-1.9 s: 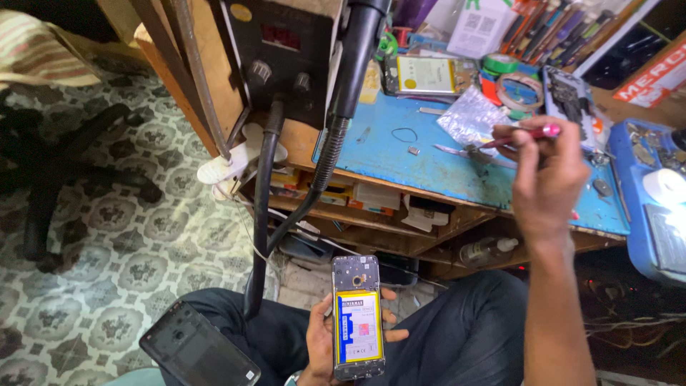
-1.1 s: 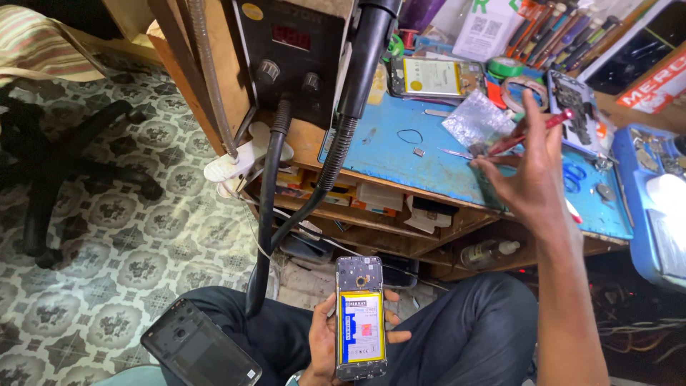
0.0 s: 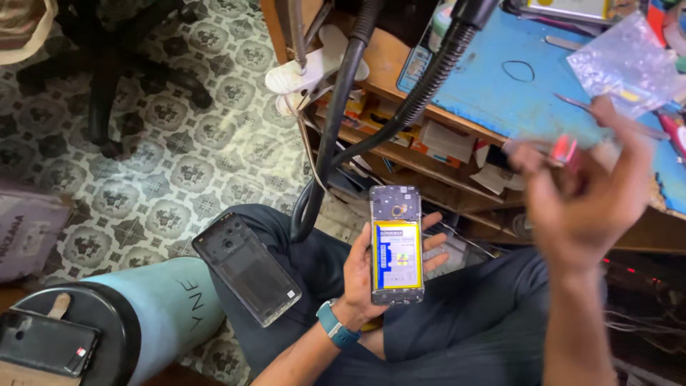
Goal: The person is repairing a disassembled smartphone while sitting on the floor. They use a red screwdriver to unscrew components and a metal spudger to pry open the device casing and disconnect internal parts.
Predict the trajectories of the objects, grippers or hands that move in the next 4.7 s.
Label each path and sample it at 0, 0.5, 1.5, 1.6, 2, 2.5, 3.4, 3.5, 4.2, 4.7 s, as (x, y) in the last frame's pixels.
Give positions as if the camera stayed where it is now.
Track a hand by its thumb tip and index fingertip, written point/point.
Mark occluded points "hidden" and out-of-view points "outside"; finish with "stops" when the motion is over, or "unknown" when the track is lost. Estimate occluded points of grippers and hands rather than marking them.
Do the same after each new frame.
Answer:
opened smartphone with yellow-edged battery: (397, 244) (396, 236) (389, 217) (387, 216) (378, 222) stops
red screwdriver: (555, 152) (419, 267) (454, 257) (474, 265) (446, 264) (422, 283) (421, 278) (417, 270) (412, 269) (456, 244)
small square metal piece: hidden hidden (396, 231) (393, 230) (386, 236) stops
left hand: (368, 220)/(417, 204) (365, 216)/(417, 203) (352, 199)/(411, 181) (349, 200)/(407, 179) (343, 209)/(396, 187) (346, 211)/(401, 192) stops
right hand: (516, 155)/(579, 115) (407, 258)/(438, 231) (446, 246)/(454, 232) (451, 250)/(468, 241) (432, 267)/(482, 259) (406, 278)/(444, 290) (415, 280)/(445, 272) (420, 275)/(444, 267) (420, 268)/(437, 262) (432, 252)/(499, 236)

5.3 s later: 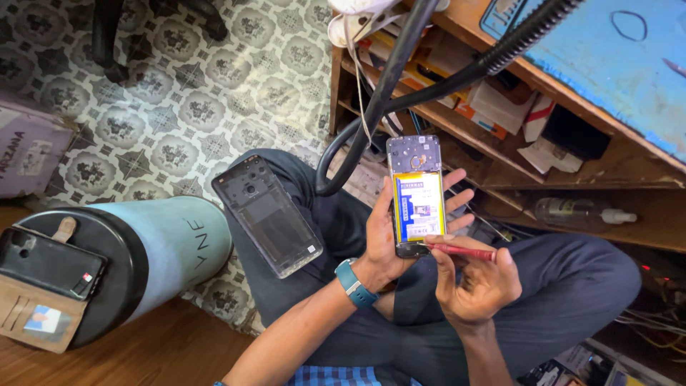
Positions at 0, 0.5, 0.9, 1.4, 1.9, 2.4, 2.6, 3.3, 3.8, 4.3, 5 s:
red screwdriver: (461, 251) (463, 254) (449, 259) (441, 243) (442, 236) (458, 238) (494, 224) (452, 256) (449, 229) (491, 249) (476, 256)
small square metal piece: (422, 211) (422, 210) (421, 211) (419, 208) (421, 208) (418, 209) (421, 210) (427, 238) (421, 220) stops
right hand: (439, 249)/(501, 249) (439, 251)/(503, 255) (425, 253)/(473, 259) (444, 244)/(467, 238) (448, 245)/(469, 229) (435, 243)/(494, 225) (465, 235)/(545, 218) (438, 249)/(479, 214) (432, 228)/(447, 212) (472, 251)/(554, 248) (462, 251)/(526, 254)

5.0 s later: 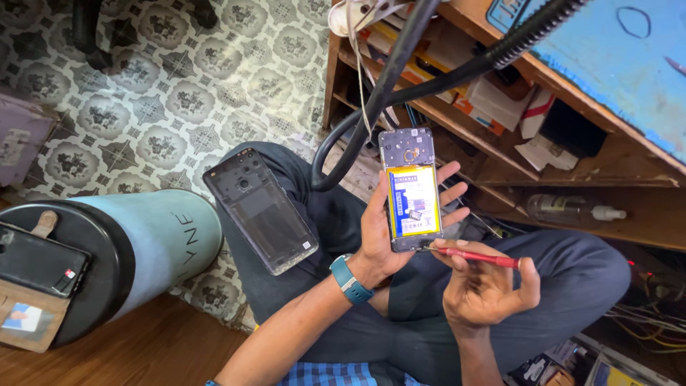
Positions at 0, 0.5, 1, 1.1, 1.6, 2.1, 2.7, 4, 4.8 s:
red screwdriver: (474, 256) (458, 267) (452, 256) (454, 251) (455, 252) (501, 231) (496, 240) (465, 249) (482, 258)
right hand: (459, 251)/(524, 255) (444, 258)/(493, 271) (456, 260)/(480, 258) (464, 259)/(486, 250) (434, 256)/(491, 248) (468, 238)/(560, 228) (466, 244)/(547, 236) (469, 259)/(500, 252) (453, 246)/(521, 249)

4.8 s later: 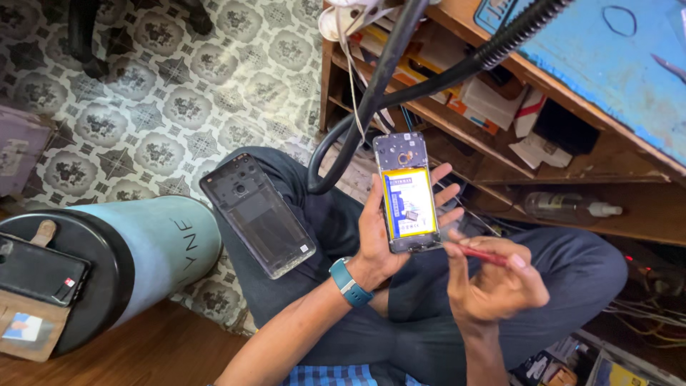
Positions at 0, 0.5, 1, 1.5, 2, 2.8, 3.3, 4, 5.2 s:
red screwdriver: (478, 255) (473, 238) (438, 240) (433, 245) (432, 246) (412, 251) (416, 246) (423, 247) (441, 226)
right hand: (449, 244)/(516, 245) (440, 245)/(526, 229) (412, 245)/(477, 232) (409, 246)/(469, 239) (409, 248)/(465, 241) (400, 257)/(434, 250) (406, 249)/(440, 244) (410, 247)/(442, 228) (414, 225)/(446, 192)

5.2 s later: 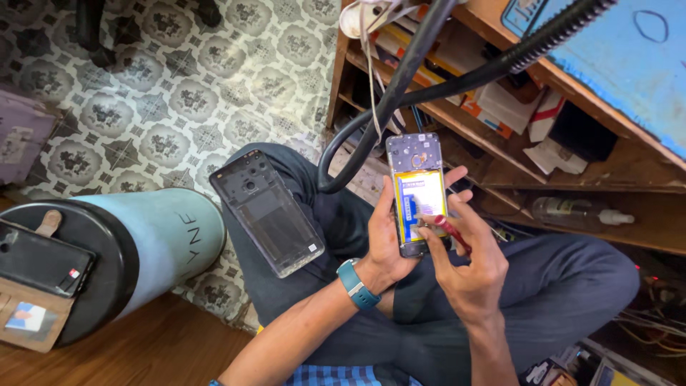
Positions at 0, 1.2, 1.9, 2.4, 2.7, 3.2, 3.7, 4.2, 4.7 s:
red screwdriver: (452, 232) (464, 257) (476, 257) (480, 249) (453, 253) (451, 220) (486, 260) (471, 254) (457, 261)
small square metal piece: (420, 223) (431, 248) (432, 246) (445, 242) (422, 249) (420, 221) (419, 215) stops
right hand: (424, 229)/(459, 197) (442, 257)/(489, 232) (441, 252)/(488, 233) (453, 250)/(500, 229) (430, 257)/(452, 232) (429, 229)/(443, 200) (481, 254)/(524, 242) (466, 252)/(515, 245) (443, 256)/(491, 256)

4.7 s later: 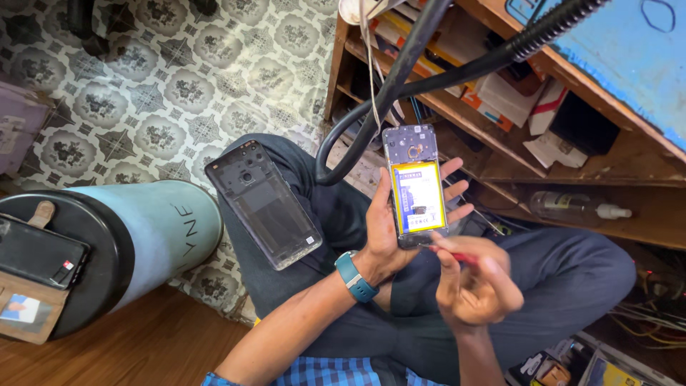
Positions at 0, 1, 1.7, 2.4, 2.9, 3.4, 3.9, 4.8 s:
opened smartphone with yellow-edged battery: (415, 187) (415, 186) (416, 186) (416, 188) (412, 186) (411, 186) (419, 191) (462, 271)
red screwdriver: (457, 256) (446, 255) (472, 243) (455, 241) (464, 271) (479, 270) (276, 228) (525, 247)
small square metal piece: (419, 210) (420, 211) (421, 210) (426, 232) (435, 241) (440, 242) (392, 237) (301, 226)
left hand: (379, 165)/(439, 152) (379, 165)/(440, 152) (378, 165)/(440, 151) (378, 166)/(440, 152) (374, 166)/(431, 148) (375, 166)/(432, 150) (384, 172)/(435, 158) (480, 242)/(496, 216)
right hand: (443, 251)/(491, 251) (452, 257)/(480, 250) (452, 247)/(522, 237) (428, 237)/(457, 214) (431, 251)/(441, 234) (438, 251)/(462, 241) (300, 241)/(287, 210) (518, 245)/(521, 220)

